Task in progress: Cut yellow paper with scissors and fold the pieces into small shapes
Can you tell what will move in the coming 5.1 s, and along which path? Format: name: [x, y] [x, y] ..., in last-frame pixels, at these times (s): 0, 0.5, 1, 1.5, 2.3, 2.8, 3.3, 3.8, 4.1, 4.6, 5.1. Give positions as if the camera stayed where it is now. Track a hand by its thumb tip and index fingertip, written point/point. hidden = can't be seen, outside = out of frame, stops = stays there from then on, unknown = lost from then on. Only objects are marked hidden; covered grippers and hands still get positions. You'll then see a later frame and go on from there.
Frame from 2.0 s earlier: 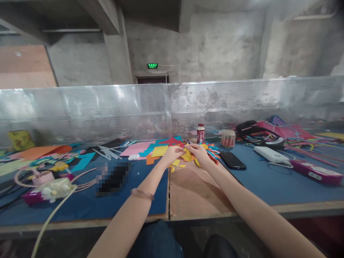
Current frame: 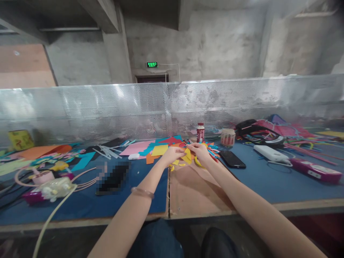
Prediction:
red-handled scissors: [212, 157] [212, 157] [212, 157] [212, 157] [212, 157] [212, 157] [212, 157] [212, 157] [197, 153] [193, 143] [183, 143]
yellow paper piece: [187, 155] [184, 155] [183, 155] [181, 154] [180, 150] [182, 153] [183, 158] [183, 155] [182, 154] [187, 150] [186, 151]
left hand: [187, 155]/[187, 154] [185, 155]/[185, 155] [184, 153]/[184, 153] [183, 151]/[183, 152] [180, 148]/[179, 148] [182, 152]/[180, 151] [185, 156]/[183, 156] [183, 153]/[181, 154] [183, 153]/[181, 153] [184, 148]/[186, 148] [185, 149]/[188, 148]
right hand: [188, 145]/[188, 148] [185, 148]/[186, 151] [184, 149]/[185, 152] [183, 150]/[185, 154] [184, 151]/[184, 155] [188, 150]/[188, 152] [186, 149]/[185, 153] [203, 157]/[203, 156] [200, 158]/[203, 157] [191, 146]/[195, 151] [184, 154]/[185, 151]

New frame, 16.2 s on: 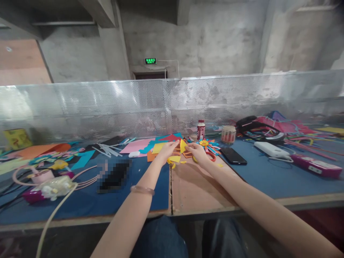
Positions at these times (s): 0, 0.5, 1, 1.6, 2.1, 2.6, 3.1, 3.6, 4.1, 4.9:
yellow paper piece: [183, 146] [181, 146] [180, 146] [182, 145] [180, 146] [177, 147] [179, 146] [151, 136] [177, 145] [180, 148]
left hand: [179, 140]/[182, 144] [181, 147]/[182, 146] [178, 143]/[179, 144] [177, 141]/[179, 143] [181, 145]/[181, 145] [174, 142]/[175, 140] [177, 144]/[178, 144] [151, 137]/[152, 135] [177, 146]/[175, 144] [179, 145]/[179, 147]
right hand: [186, 147]/[185, 147] [185, 147]/[185, 147] [184, 150]/[184, 149] [186, 147]/[185, 147] [186, 147]/[184, 145] [184, 147]/[181, 144] [185, 146]/[182, 144] [195, 139]/[192, 138] [187, 145]/[185, 143] [185, 149]/[182, 144]

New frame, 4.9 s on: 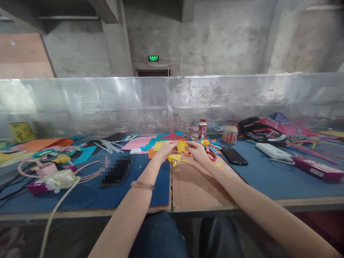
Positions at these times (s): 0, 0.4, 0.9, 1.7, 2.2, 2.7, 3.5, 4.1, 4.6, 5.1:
left hand: [180, 143]/[180, 145] [178, 140]/[179, 142] [181, 147]/[181, 143] [182, 146]/[182, 145] [181, 145]/[181, 144] [181, 145]/[181, 146] [180, 143]/[180, 142] [182, 146]/[182, 145] [185, 150]/[182, 146] [185, 150]/[183, 145]
right hand: [186, 147]/[183, 143] [186, 149]/[180, 144] [185, 149]/[180, 144] [188, 146]/[185, 145] [187, 147]/[184, 145] [186, 149]/[183, 148] [189, 150]/[181, 145] [185, 150]/[183, 150] stops

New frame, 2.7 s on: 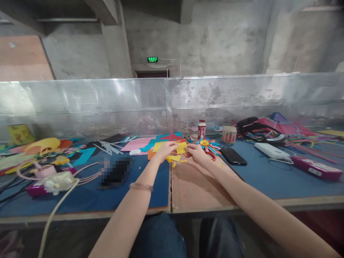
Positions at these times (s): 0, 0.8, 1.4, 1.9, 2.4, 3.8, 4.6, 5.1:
left hand: [180, 146]/[180, 147] [179, 144]/[179, 143] [182, 147]/[181, 146] [184, 150]/[182, 146] [184, 151]/[182, 146] [182, 152]/[181, 148] [184, 156]/[182, 144] [183, 157]/[184, 147]
right hand: [185, 149]/[182, 149] [188, 151]/[180, 146] [184, 151]/[182, 151] [184, 150]/[183, 149] [184, 150]/[183, 149] [184, 153]/[185, 154] stops

